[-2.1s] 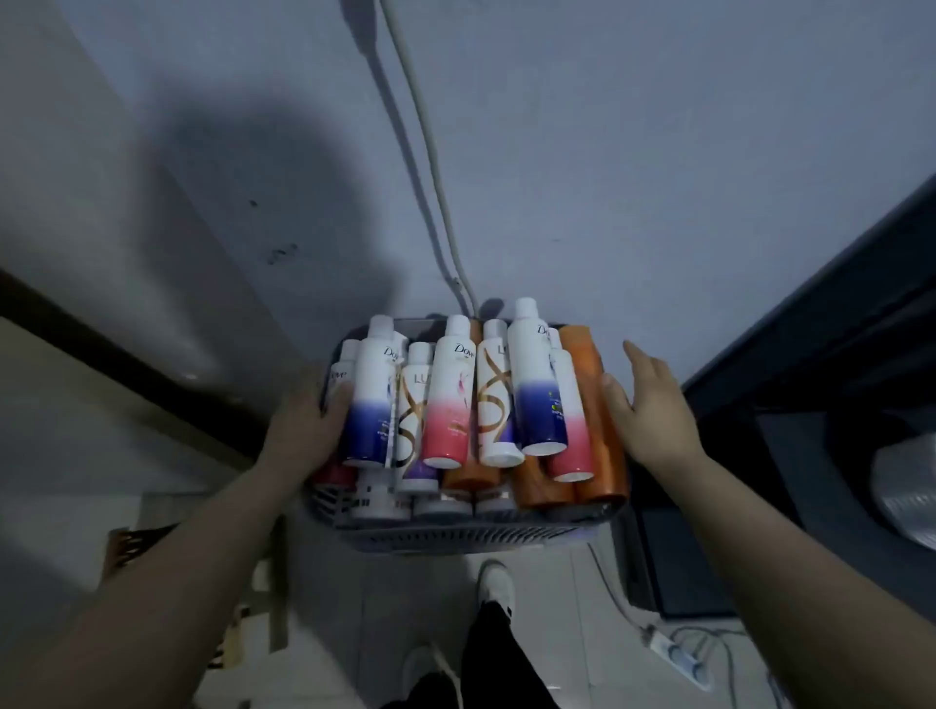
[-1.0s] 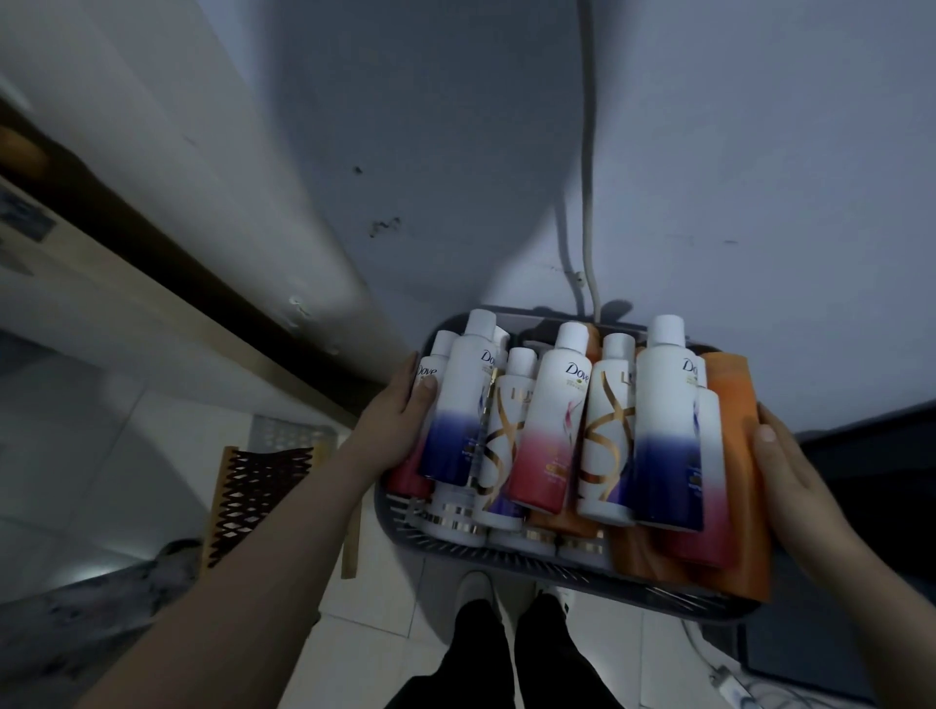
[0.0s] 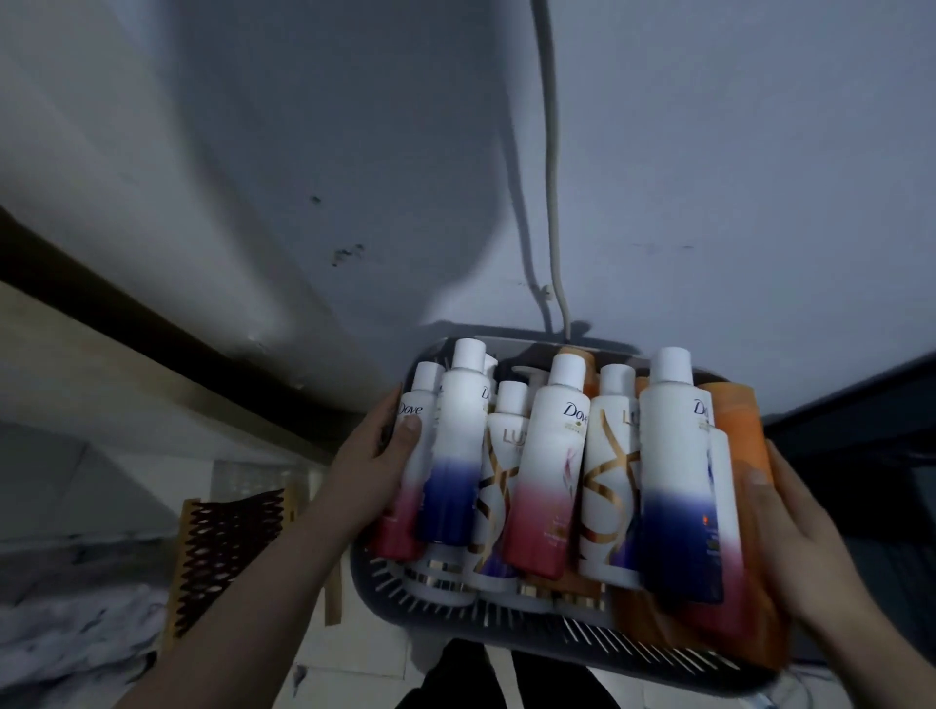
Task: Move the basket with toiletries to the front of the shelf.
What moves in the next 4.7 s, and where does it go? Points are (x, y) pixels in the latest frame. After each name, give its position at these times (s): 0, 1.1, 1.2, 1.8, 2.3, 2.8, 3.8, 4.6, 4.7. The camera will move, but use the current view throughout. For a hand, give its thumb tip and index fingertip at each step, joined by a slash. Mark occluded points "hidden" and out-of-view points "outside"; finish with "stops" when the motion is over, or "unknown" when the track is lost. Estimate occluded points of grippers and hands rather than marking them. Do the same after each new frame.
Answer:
gray plastic basket of toiletries: (570, 512) outside outside hidden hidden hidden hidden hidden hidden
left hand: (418, 413)/(422, 380) outside outside unknown

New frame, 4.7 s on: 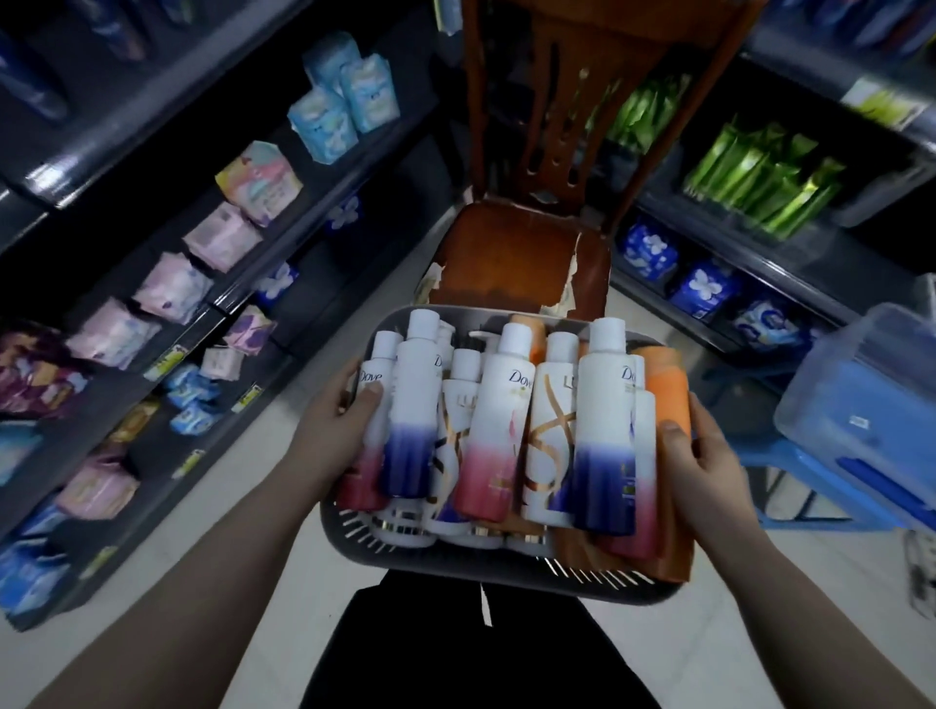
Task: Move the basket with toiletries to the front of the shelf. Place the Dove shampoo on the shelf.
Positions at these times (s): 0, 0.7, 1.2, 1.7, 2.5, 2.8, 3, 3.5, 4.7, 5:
gray plastic basket of toiletries: (506, 453) (510, 290) (523, 264) (527, 248) stops
white and blue Dove bottle: (414, 406) (414, 406) (414, 406) (414, 406) (478, 174) (480, 172) (479, 143) outside hidden hidden
white and blue Dove bottle: (605, 427) (605, 427) (605, 427) (605, 427) (586, 190) (587, 187) (594, 147) outside hidden hidden
left hand: (379, 382)/(382, 351) (431, 197)/(434, 177) (459, 179)/(456, 169) (461, 166)/(459, 153) (488, 174)/(467, 166) (491, 172)/(467, 167) (488, 138)/(474, 129) outside unknown
right hand: (670, 420)/(679, 381) (621, 242)/(646, 236) (621, 217)/(642, 209) (623, 200)/(645, 190) (576, 177)/(610, 174) (571, 184)/(605, 177) (574, 145)/(605, 127) outside unknown

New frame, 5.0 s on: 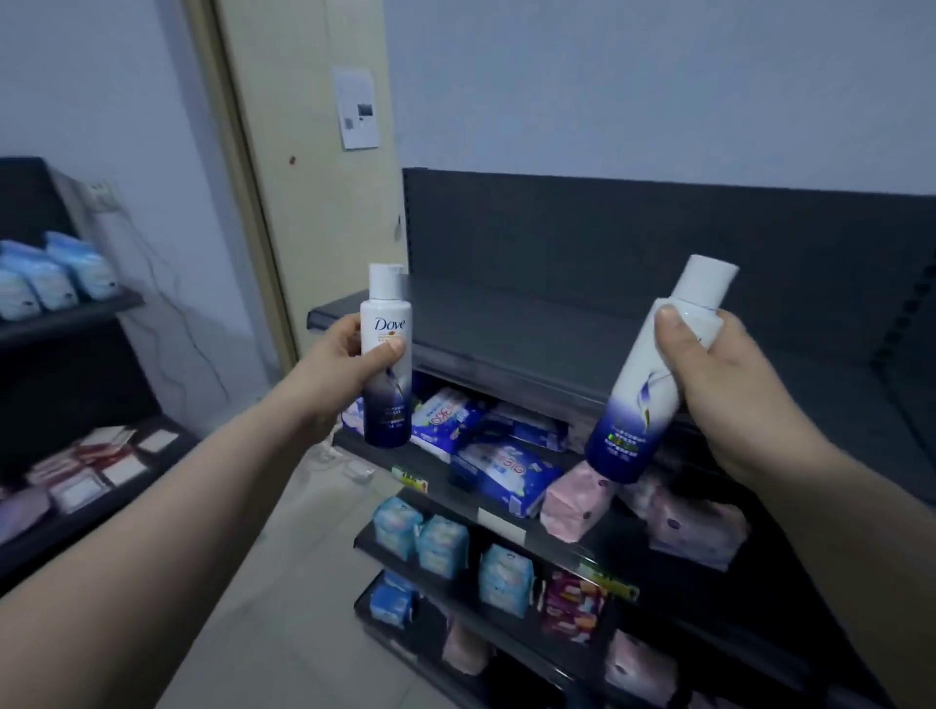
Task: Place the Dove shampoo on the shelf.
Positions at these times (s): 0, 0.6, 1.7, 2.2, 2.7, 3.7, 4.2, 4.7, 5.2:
white and blue Dove bottle: (386, 357) (356, 258) (367, 267) (362, 260) stops
white and blue Dove bottle: (658, 371) (482, 260) (401, 257) stops
left hand: (397, 347)/(394, 331) (364, 248)/(358, 242) (360, 276)/(357, 250) (375, 274)/(357, 233) (561, 363)/(557, 303) outside unknown
right hand: (664, 305)/(658, 319) (472, 236)/(481, 230) (386, 265)/(407, 244) (419, 269)/(442, 234) (627, 374)/(675, 321) unknown

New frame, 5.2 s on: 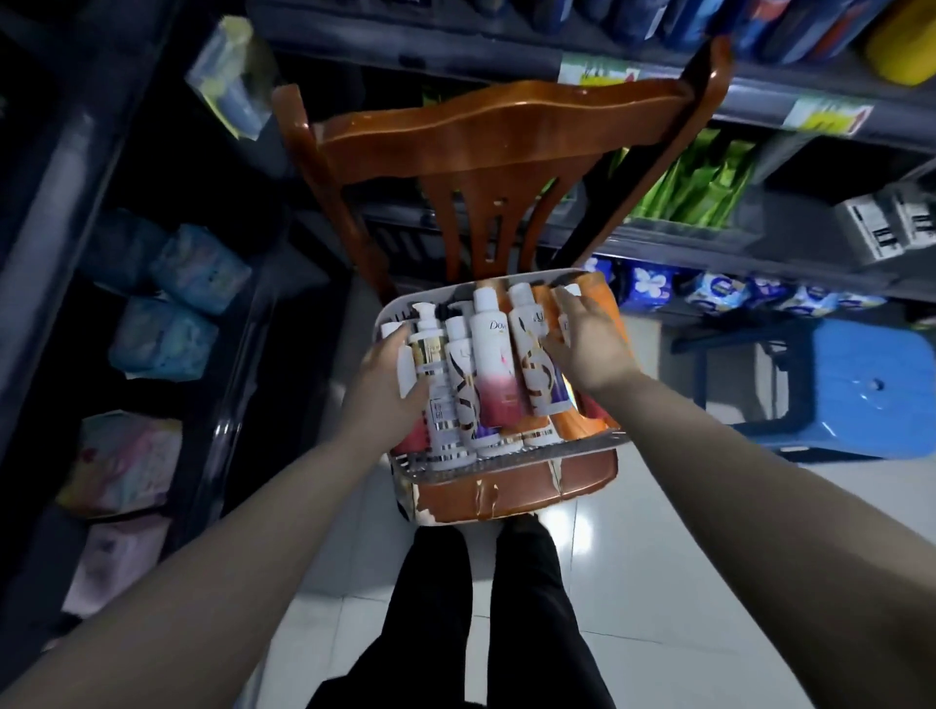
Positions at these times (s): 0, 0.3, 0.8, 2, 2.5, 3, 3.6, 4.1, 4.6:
white and purple Lux bottle: (537, 349) (538, 353) (555, 348) (165, 492) hidden hidden hidden hidden hidden
white and pink Dove bottle: (581, 358) (581, 358) (581, 358) (475, 315) hidden hidden hidden hidden hidden
left hand: (425, 375)/(406, 320) (435, 367)/(408, 319) (540, 350)/(509, 302) (100, 461)/(117, 449) unknown
right hand: (545, 336)/(561, 287) (513, 306)/(522, 286) (536, 304)/(539, 280) (428, 305)/(408, 171) unknown

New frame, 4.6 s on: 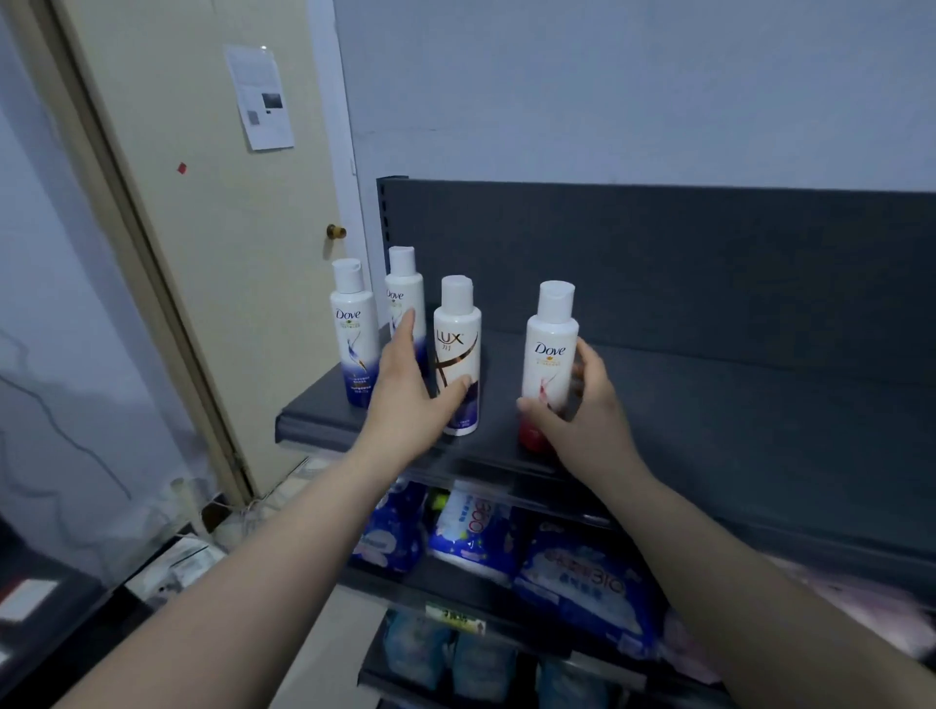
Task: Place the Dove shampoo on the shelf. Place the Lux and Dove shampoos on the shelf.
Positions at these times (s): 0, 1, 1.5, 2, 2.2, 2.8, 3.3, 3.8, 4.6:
left hand: (465, 380)/(410, 309) outside outside unknown
right hand: (521, 401)/(563, 340) outside unknown

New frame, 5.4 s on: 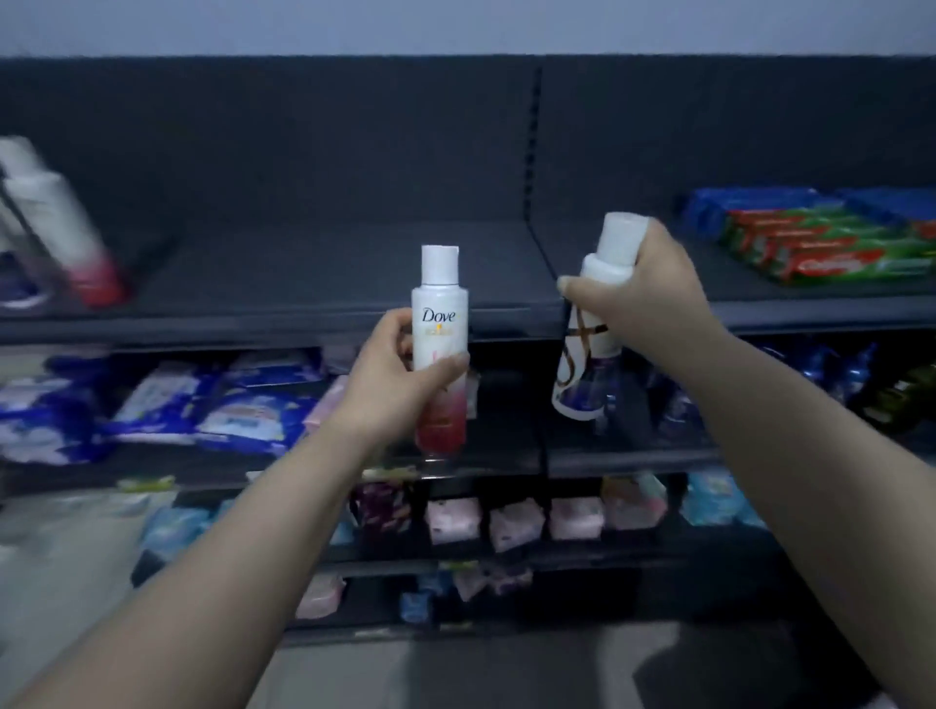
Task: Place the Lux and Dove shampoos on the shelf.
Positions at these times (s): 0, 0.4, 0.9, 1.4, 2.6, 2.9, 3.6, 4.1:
white and pink Dove bottle: (440, 351) (144, 323) outside outside outside outside (120, 203) (57, 191)
white and purple Lux bottle: (597, 319) (331, 245) (178, 206) (99, 157) (5, 170) outside stops
left hand: (462, 358)/(439, 324) (178, 325)/(135, 293) outside outside outside outside outside (30, 205)/(4, 152)
right hand: (561, 275)/(603, 237) (260, 169)/(321, 162) (110, 132)/(155, 128) (45, 79)/(65, 75) outside outside (92, 149)/(81, 132) (144, 165)/(134, 107)

